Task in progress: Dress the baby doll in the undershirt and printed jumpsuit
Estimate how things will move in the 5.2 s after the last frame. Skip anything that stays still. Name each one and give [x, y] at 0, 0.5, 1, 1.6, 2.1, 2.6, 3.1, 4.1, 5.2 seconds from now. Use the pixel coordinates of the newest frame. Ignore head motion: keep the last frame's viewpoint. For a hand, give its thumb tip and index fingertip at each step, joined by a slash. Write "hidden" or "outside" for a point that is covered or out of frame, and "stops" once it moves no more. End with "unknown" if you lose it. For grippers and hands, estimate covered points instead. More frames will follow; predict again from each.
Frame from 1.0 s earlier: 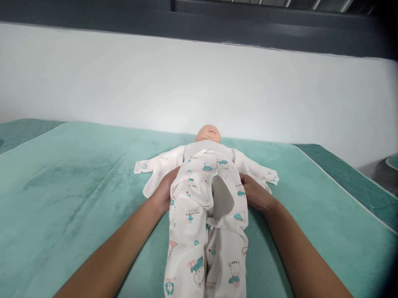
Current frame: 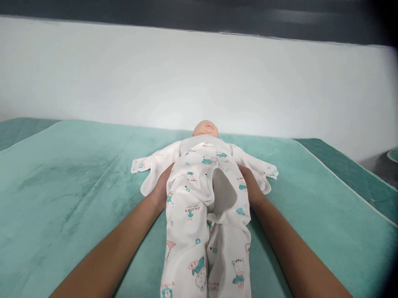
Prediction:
white printed baby pants: [208, 212] [213, 214] [210, 214] [208, 213] [208, 213] [207, 207] [207, 202] [206, 200] [206, 211]
left hand: [184, 163]/[188, 168] [186, 164]/[186, 166] [184, 165]/[183, 165] [185, 158]/[185, 154] [189, 150]/[186, 156] [195, 142]/[191, 147] [189, 138]/[184, 145] [187, 140]/[183, 144] [178, 185]/[182, 172]
right hand: [222, 177]/[219, 174] [225, 177]/[223, 175] [225, 171]/[222, 165] [231, 165]/[230, 159] [225, 158]/[225, 158] [212, 155]/[216, 156] [212, 140]/[216, 144] [218, 140]/[221, 144] [235, 193]/[232, 176]

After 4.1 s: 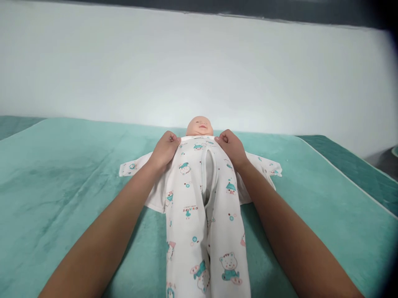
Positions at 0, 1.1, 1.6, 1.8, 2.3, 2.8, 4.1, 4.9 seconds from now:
white printed baby pants: [204, 205] [204, 220] [209, 232] [212, 242] [208, 252] [210, 256] [212, 247] [215, 255]
left hand: [182, 139]/[178, 143] [172, 190]/[176, 176] outside outside outside outside outside [182, 195]/[187, 185]
right hand: [216, 139]/[221, 143] [236, 198]/[232, 179] outside outside outside outside outside [245, 178]/[239, 174]

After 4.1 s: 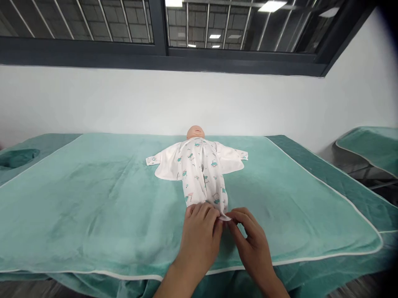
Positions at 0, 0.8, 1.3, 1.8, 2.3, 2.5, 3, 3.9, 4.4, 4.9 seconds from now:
left hand: [216, 219]/[221, 223] [188, 158]/[190, 155] [201, 138]/[195, 140] [188, 138]/[188, 138] [179, 153]/[182, 149] [178, 161]/[182, 158] [183, 178]/[187, 178] [186, 181]/[189, 180] [183, 180]/[186, 184] [180, 178]/[183, 177]
right hand: [230, 222]/[224, 218] [219, 152]/[217, 152] [203, 139]/[206, 143] [202, 135]/[203, 138] [215, 149]/[214, 152] [218, 166]/[215, 168] [213, 179]/[210, 176] [215, 180]/[210, 166] [212, 181]/[209, 168] [214, 181]/[215, 184]

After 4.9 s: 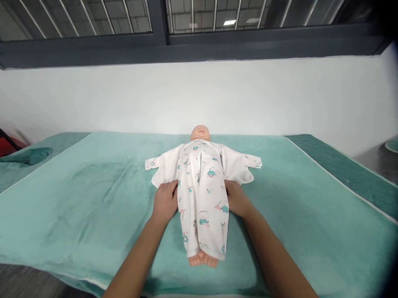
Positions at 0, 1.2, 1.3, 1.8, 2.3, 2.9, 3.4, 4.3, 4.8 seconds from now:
white printed baby shirt: [170, 163] [217, 159] [213, 162] [200, 165] [199, 167] [196, 167] [199, 161] [200, 172] [200, 171]
left hand: [177, 187]/[181, 184] [175, 181]/[179, 180] [175, 181]/[179, 180] [164, 181]/[163, 175] [164, 182]/[160, 176] [168, 173]/[166, 175] [203, 177]/[208, 173] [200, 136]/[200, 138] [199, 135]/[198, 137]
right hand: [215, 192]/[216, 196] [229, 164]/[228, 162] [226, 169]/[224, 164] [223, 180]/[221, 183] [227, 170]/[229, 185] [208, 140]/[206, 145] [201, 138]/[204, 141] [200, 141]/[205, 143] [203, 137]/[203, 142]

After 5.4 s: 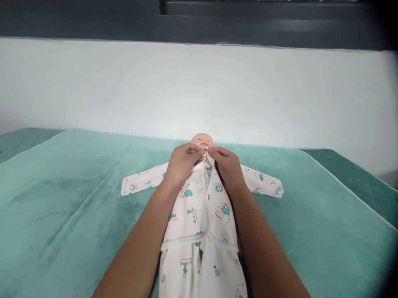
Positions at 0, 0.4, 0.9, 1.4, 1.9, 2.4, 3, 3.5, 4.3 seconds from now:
left hand: [207, 151]/[204, 153] [207, 153]/[202, 152] [206, 151]/[199, 150] [205, 154]/[199, 148] [203, 156]/[199, 149] [201, 159]/[202, 151] [195, 169]/[195, 175] [198, 167]/[198, 172] [206, 171]/[202, 172]
right hand: [210, 150]/[205, 153] [205, 156]/[202, 156] [200, 159]/[203, 155] [199, 161]/[201, 156] [198, 161]/[203, 153] [198, 162]/[201, 152] [205, 183]/[211, 185] [209, 169]/[210, 177] [209, 172]/[207, 174]

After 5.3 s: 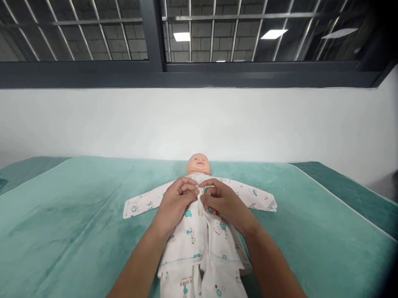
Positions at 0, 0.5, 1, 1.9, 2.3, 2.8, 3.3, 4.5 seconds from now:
left hand: [199, 189]/[196, 186] [198, 190]/[197, 187] [193, 199]/[194, 204] [203, 214]/[199, 220] [205, 212]/[202, 212] [206, 215]/[206, 214] [207, 217]/[203, 218] [184, 194]/[185, 194]
right hand: [205, 198]/[200, 189] [203, 191]/[201, 190] [203, 220]/[216, 223] [206, 213]/[212, 223] [206, 211]/[212, 225] [207, 225]/[208, 221] [206, 227]/[209, 219] [222, 187]/[221, 187]

